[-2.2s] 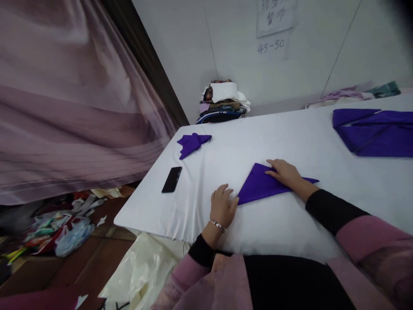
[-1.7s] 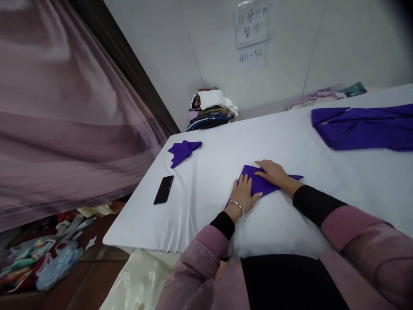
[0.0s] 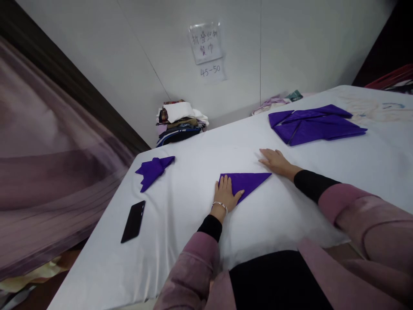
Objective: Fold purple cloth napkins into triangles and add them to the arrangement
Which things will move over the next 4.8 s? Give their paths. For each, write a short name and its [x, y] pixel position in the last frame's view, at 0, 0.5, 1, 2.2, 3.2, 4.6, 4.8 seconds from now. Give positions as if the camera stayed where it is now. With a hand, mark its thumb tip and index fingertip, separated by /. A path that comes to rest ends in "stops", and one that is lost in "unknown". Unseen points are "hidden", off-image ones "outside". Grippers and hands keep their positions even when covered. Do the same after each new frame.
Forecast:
purple cloth napkin: [239, 185] [239, 185] [239, 185] [239, 185] [234, 199] [231, 196] [231, 196]
left hand: [243, 190]/[230, 178] [241, 191]/[232, 176] [243, 191]/[231, 177] [248, 184]/[233, 173] [213, 225]/[209, 219] [219, 230]/[218, 226] [217, 229]/[219, 228]
right hand: [259, 159]/[258, 150] [227, 188]/[223, 174] [237, 175]/[233, 162] unknown

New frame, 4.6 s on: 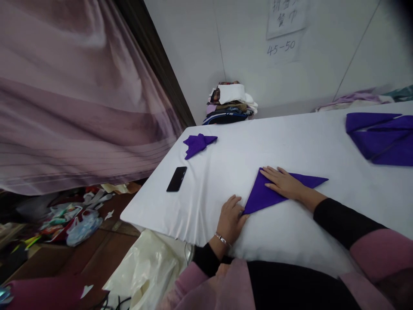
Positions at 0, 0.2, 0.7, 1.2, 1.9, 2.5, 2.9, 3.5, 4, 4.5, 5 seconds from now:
purple cloth napkin: [272, 190] [272, 190] [272, 196] [273, 195] [276, 190] [276, 190] [273, 194] [272, 197] [272, 192] [274, 181] [272, 177]
left hand: [245, 216]/[245, 212] [244, 215]/[245, 215] [258, 197]/[259, 189] [278, 198]/[266, 178] [272, 193]/[265, 175] [275, 193]/[264, 176] [259, 179]/[261, 177] [243, 196]/[250, 191] [246, 198]/[250, 190] [247, 186]/[247, 189] [247, 186]/[247, 190]

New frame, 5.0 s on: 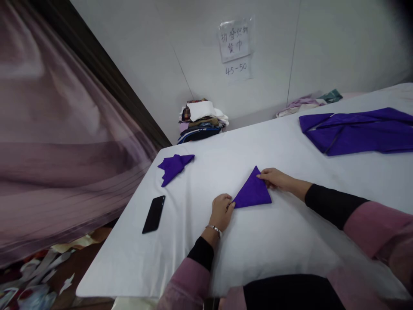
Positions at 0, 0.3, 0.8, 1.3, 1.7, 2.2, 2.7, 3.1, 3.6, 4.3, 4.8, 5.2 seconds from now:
purple cloth napkin: [254, 192] [253, 190] [254, 187] [253, 187] [252, 188] [251, 190] [248, 193] [246, 192] stops
right hand: [256, 176]/[260, 179] [255, 176]/[260, 179] [255, 175]/[257, 176] [256, 175]/[257, 174] [258, 175]/[254, 172] [252, 167]/[257, 171] [256, 172]/[262, 174] [255, 171]/[257, 172] [255, 172]/[255, 168] [258, 171]/[255, 169] [258, 170]/[255, 168] [257, 171]/[259, 172]

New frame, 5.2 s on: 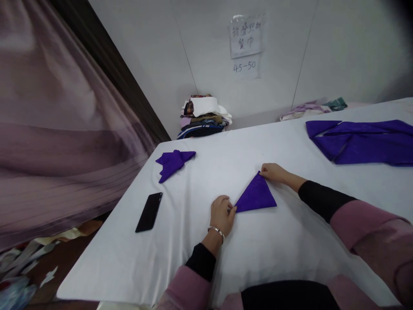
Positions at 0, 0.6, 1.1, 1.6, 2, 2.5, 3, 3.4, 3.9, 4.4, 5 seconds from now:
purple cloth napkin: [257, 196] [261, 201] [262, 201] [266, 200] [270, 198] [265, 190] [265, 190] [265, 190] [270, 197] [275, 202] [279, 229]
left hand: [234, 207]/[233, 209] [234, 207]/[237, 205] [233, 211]/[243, 200] [244, 205]/[244, 203] [257, 201]/[259, 190] [262, 205]/[261, 188] [263, 206]/[259, 189] [264, 205]/[258, 190] [267, 209]/[259, 190] [249, 207]/[256, 195] [244, 201]/[243, 197]
right hand: [261, 173]/[263, 175] [258, 174]/[266, 178] [259, 175]/[265, 179] [261, 176]/[265, 181] [261, 175]/[265, 181] [245, 201]/[240, 185] [249, 186]/[243, 175] [250, 177]/[244, 168] [271, 184]/[257, 179] [269, 183]/[256, 179] [275, 202]/[273, 201]

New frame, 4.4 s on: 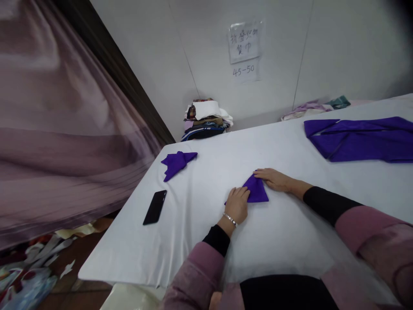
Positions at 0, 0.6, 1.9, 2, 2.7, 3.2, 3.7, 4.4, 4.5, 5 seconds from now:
purple cloth napkin: [255, 191] [252, 206] [252, 210] [253, 210] [253, 208] [252, 208] [252, 206] stops
left hand: [245, 203]/[251, 192] [240, 197]/[240, 194] [227, 214]/[228, 209] [226, 213]/[228, 209] [226, 214]/[229, 213] [224, 217]/[227, 214] [223, 216]/[224, 219] [223, 216]/[227, 215] [223, 216]/[226, 215] [224, 215]/[230, 210]
right hand: [265, 182]/[253, 178] [269, 198]/[267, 198] [273, 202]/[276, 203] stops

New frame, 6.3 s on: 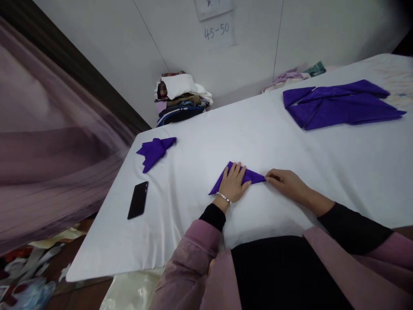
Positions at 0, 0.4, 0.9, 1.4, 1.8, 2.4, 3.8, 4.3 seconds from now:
purple cloth napkin: [240, 177] [238, 177] [230, 177] stops
right hand: [267, 178]/[267, 182] [266, 178]/[263, 177] [240, 195]/[238, 169] [240, 196]/[239, 173] [238, 196]/[236, 172] [238, 196]/[236, 170] [224, 185]/[222, 162] [223, 186]/[223, 165]

